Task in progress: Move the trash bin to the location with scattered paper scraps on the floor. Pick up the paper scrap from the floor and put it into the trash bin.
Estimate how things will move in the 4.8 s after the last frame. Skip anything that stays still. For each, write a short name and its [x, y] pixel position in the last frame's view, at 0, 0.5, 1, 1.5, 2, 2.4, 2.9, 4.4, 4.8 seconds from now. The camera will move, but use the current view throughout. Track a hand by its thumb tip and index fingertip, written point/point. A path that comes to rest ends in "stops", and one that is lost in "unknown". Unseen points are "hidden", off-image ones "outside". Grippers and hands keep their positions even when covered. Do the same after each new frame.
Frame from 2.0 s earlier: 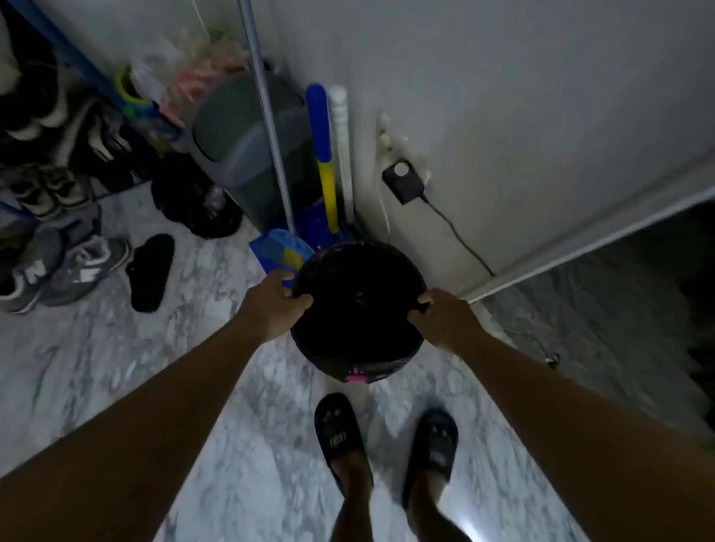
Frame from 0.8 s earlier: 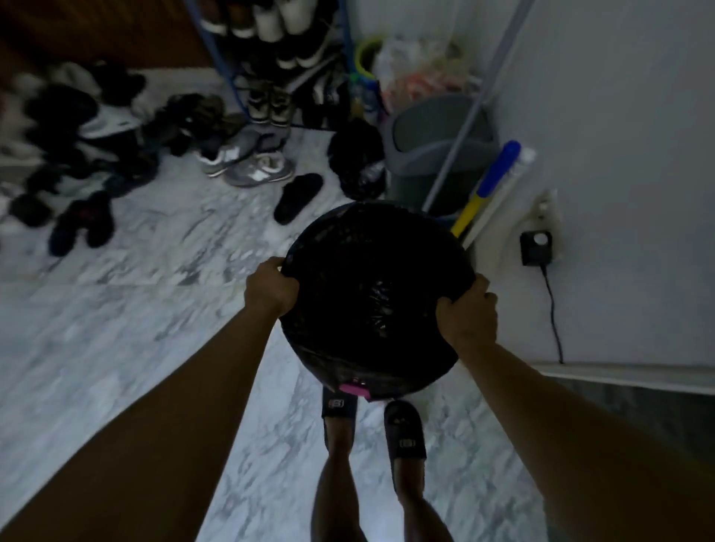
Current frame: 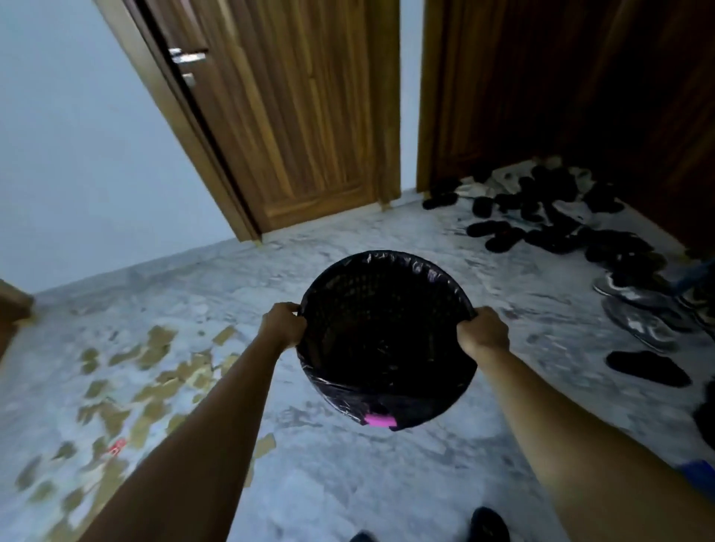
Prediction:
pink trash bin with black liner: [387, 339] [324, 340] [331, 320] [343, 335] [340, 331] [345, 310] [345, 310] [345, 310] hidden
left hand: [301, 323]/[303, 314] [228, 308]/[229, 305] [260, 278]/[260, 272] [283, 298]/[283, 294] [288, 296]/[282, 296] [268, 288]/[259, 288] [156, 345]/[139, 347] [208, 505]/[189, 511] [216, 510]/[198, 520]
right hand: [469, 327]/[467, 330] [357, 281]/[354, 276] [339, 253]/[344, 253] [343, 285]/[352, 278] [339, 281]/[344, 271] [311, 278]/[309, 272] [211, 320]/[211, 316] [244, 461]/[243, 444] [259, 451]/[254, 431]

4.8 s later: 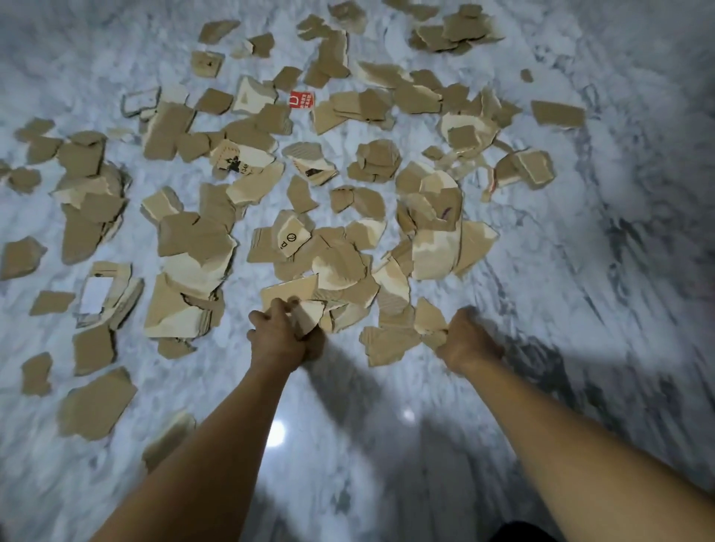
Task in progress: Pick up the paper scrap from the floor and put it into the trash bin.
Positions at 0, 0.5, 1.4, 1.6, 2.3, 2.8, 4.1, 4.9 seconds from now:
bunch of brown cardboard scraps: [307, 318] [292, 339] [286, 328] [285, 337] [292, 347] [294, 356] [327, 334] [304, 318]
bunch of brown cardboard scraps: [404, 333] [389, 336] [388, 323] [419, 311] [430, 334] [415, 343] [401, 297] [401, 299]
left hand: [315, 338]/[286, 314] [300, 336]/[280, 337] [278, 360]/[273, 352] [282, 344]/[276, 343] [288, 386]/[277, 354] [291, 392]/[279, 373] [329, 358]/[325, 324] [306, 319]/[288, 300]
right hand: [443, 347]/[466, 309] [392, 361]/[403, 338] [378, 340]/[399, 335] [409, 325]/[437, 313] [420, 349]/[458, 318] [395, 357]/[419, 320] [379, 301]/[406, 271] [388, 319]/[407, 286]

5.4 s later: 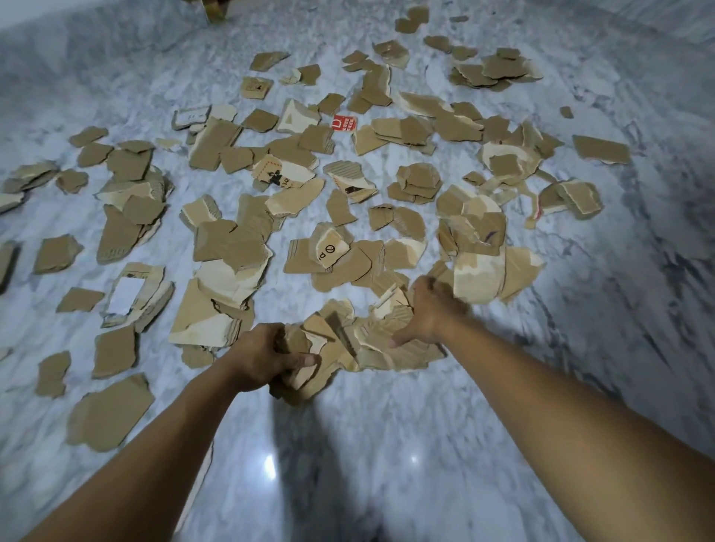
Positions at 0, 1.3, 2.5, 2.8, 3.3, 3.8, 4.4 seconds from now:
bunch of brown cardboard scraps: [311, 358] [382, 351] [295, 338] [292, 349] [289, 339] [300, 357] [310, 346]
bunch of brown cardboard scraps: [393, 333] [472, 342] [406, 305] [375, 317] [406, 289] [388, 359] [415, 313]
left hand: [316, 365]/[298, 357] [394, 340]/[367, 331] [304, 338]/[286, 349] [301, 352]/[289, 355] [298, 339]/[285, 341] [310, 357]/[299, 352] [318, 347]/[303, 345]
right hand: [386, 344]/[418, 290] [464, 350]/[482, 311] [402, 314]/[434, 274] [361, 329]/[387, 280] [392, 308]/[417, 253] [391, 390]/[404, 323] [411, 329]/[441, 277]

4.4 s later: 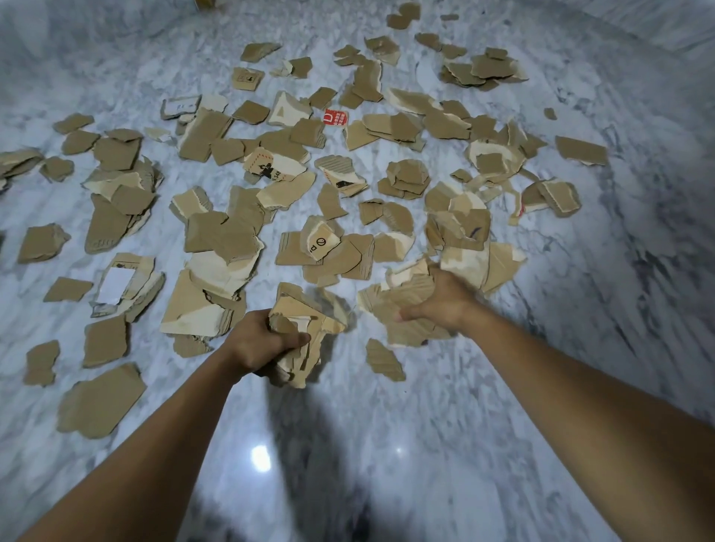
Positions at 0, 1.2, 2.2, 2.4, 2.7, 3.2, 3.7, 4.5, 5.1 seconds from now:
bunch of brown cardboard scraps: [302, 335] [369, 359] [297, 332] [301, 336] [307, 339] [352, 311] [665, 161] outside hidden
bunch of brown cardboard scraps: [402, 304] [449, 291] [380, 315] [380, 314] [382, 316] [449, 286] [712, 192] outside hidden
left hand: [309, 336]/[295, 334] [368, 393]/[369, 344] [310, 349]/[294, 327] [313, 350]/[299, 330] [320, 353]/[305, 331] [368, 309]/[342, 296] outside/[640, 179] outside outside
right hand: [398, 319]/[427, 270] [443, 310]/[469, 266] [376, 336]/[392, 284] [377, 333]/[394, 292] [375, 333]/[397, 282] [431, 292]/[439, 270] outside/[671, 171] outside outside

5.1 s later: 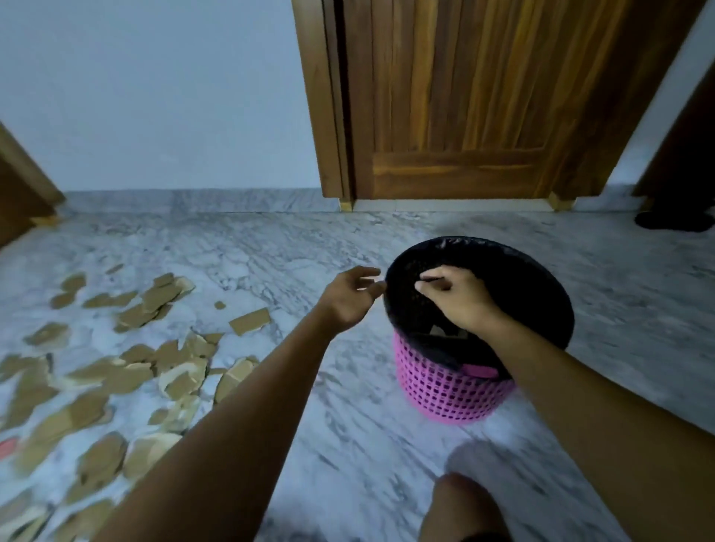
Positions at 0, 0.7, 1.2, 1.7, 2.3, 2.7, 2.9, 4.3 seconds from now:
bunch of taped cardboard scraps: hidden outside outside [162, 512] [166, 511] [141, 529] outside outside
left hand: [384, 286]/[380, 277] outside outside outside outside outside outside outside
right hand: [416, 286]/[420, 280] outside outside/[125, 521] outside/[182, 523] [174, 514]/[196, 494] [157, 519]/[158, 512] outside/[140, 529] outside/[157, 521]

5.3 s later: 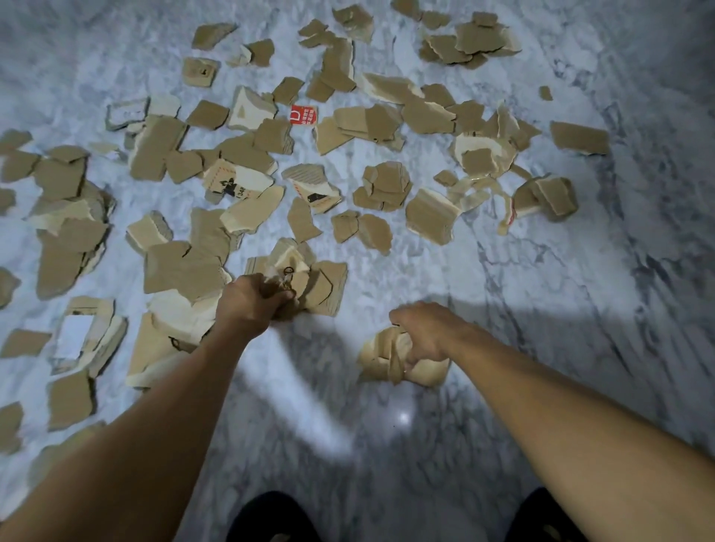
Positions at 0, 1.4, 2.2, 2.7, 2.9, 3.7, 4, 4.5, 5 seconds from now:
bunch of crumpled cardboard scraps: [288, 282] [300, 264] [353, 265] [454, 203] [454, 213] [458, 203] [472, 188] [658, 112] outside
bunch of taped cardboard scraps: [400, 358] [418, 267] [441, 273] [616, 181] [599, 187] [569, 209] [601, 201] [713, 147] outside
left hand: [292, 295]/[270, 303] [308, 280]/[283, 274] [357, 291]/[342, 254] [457, 216]/[440, 196] [449, 227]/[446, 211] [454, 217]/[450, 184] [478, 201]/[455, 192] [641, 134]/[648, 137] outside
right hand: [409, 371]/[403, 334] [404, 276]/[413, 241] [430, 279]/[442, 252] [608, 185]/[623, 171] [599, 192]/[612, 183] [572, 208]/[600, 196] [603, 204]/[605, 205] [710, 136]/[678, 146] outside

